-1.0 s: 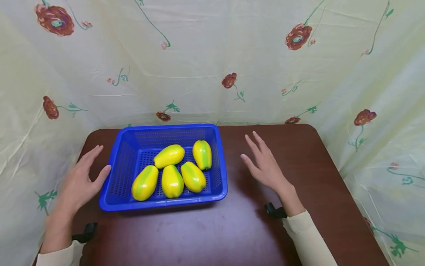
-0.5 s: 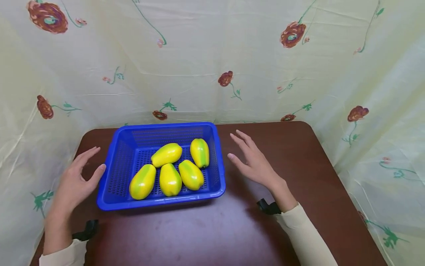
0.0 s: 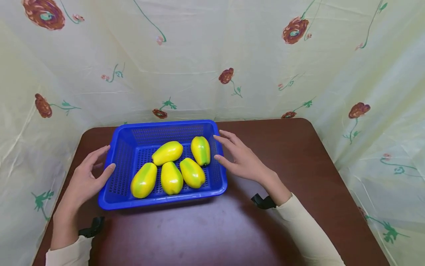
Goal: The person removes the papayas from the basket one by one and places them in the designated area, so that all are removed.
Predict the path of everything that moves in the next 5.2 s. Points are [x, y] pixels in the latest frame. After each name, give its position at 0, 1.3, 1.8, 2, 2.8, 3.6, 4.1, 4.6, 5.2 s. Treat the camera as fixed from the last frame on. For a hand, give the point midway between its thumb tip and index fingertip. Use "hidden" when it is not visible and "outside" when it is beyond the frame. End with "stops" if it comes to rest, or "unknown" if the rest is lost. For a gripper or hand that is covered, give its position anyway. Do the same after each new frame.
yellow-green papaya: [193, 173] [193, 173] [193, 173] [193, 173] [193, 171] [192, 170] [192, 171] [189, 167] [191, 163]
right hand: [214, 148] [184, 158] [180, 163] [180, 164] [181, 170] [180, 171] [181, 172] [179, 166] [183, 161]

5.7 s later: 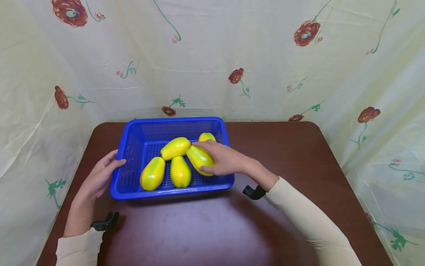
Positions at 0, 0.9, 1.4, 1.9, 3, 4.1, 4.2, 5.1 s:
yellow-green papaya: [201, 160] [212, 150] [221, 145] [233, 144] [245, 148] [245, 153] stops
right hand: [194, 157] [206, 147] [218, 140] [232, 139] [243, 145] stops

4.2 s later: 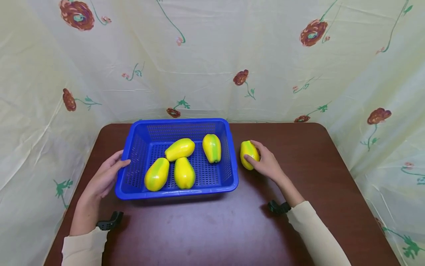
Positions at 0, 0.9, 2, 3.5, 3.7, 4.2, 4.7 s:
right hand: [248, 149] [248, 149] [249, 143] [215, 138] [212, 138] [207, 136] [200, 137]

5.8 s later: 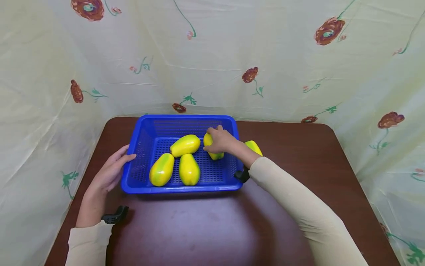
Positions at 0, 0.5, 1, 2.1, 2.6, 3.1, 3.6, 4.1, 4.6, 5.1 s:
yellow-green papaya: [214, 146] [212, 148] [212, 149] [214, 147] [217, 145] [222, 144] [235, 139] [248, 138] [260, 140] [269, 141]
right hand: [204, 140] [202, 142] [203, 143] [207, 141] [211, 140] [219, 138] [234, 133] [249, 132] [262, 134] [272, 135]

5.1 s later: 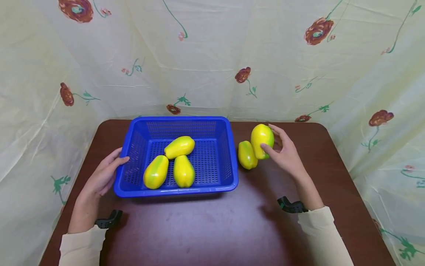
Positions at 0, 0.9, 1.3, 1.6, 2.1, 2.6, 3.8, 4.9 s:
yellow-green papaya: [262, 141] [267, 148] [265, 150] stops
right hand: [265, 135] [269, 142] [266, 145] [265, 145] [266, 145] [269, 143] [267, 138] [250, 140]

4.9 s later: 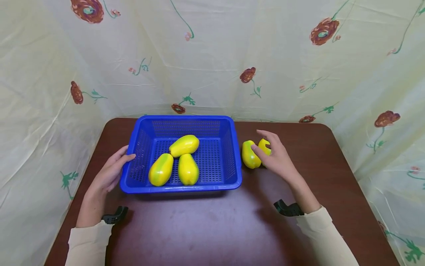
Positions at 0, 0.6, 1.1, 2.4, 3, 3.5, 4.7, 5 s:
right hand: [254, 139] [242, 141] [226, 142] [193, 153] [186, 159] [180, 165] [177, 169] [178, 168]

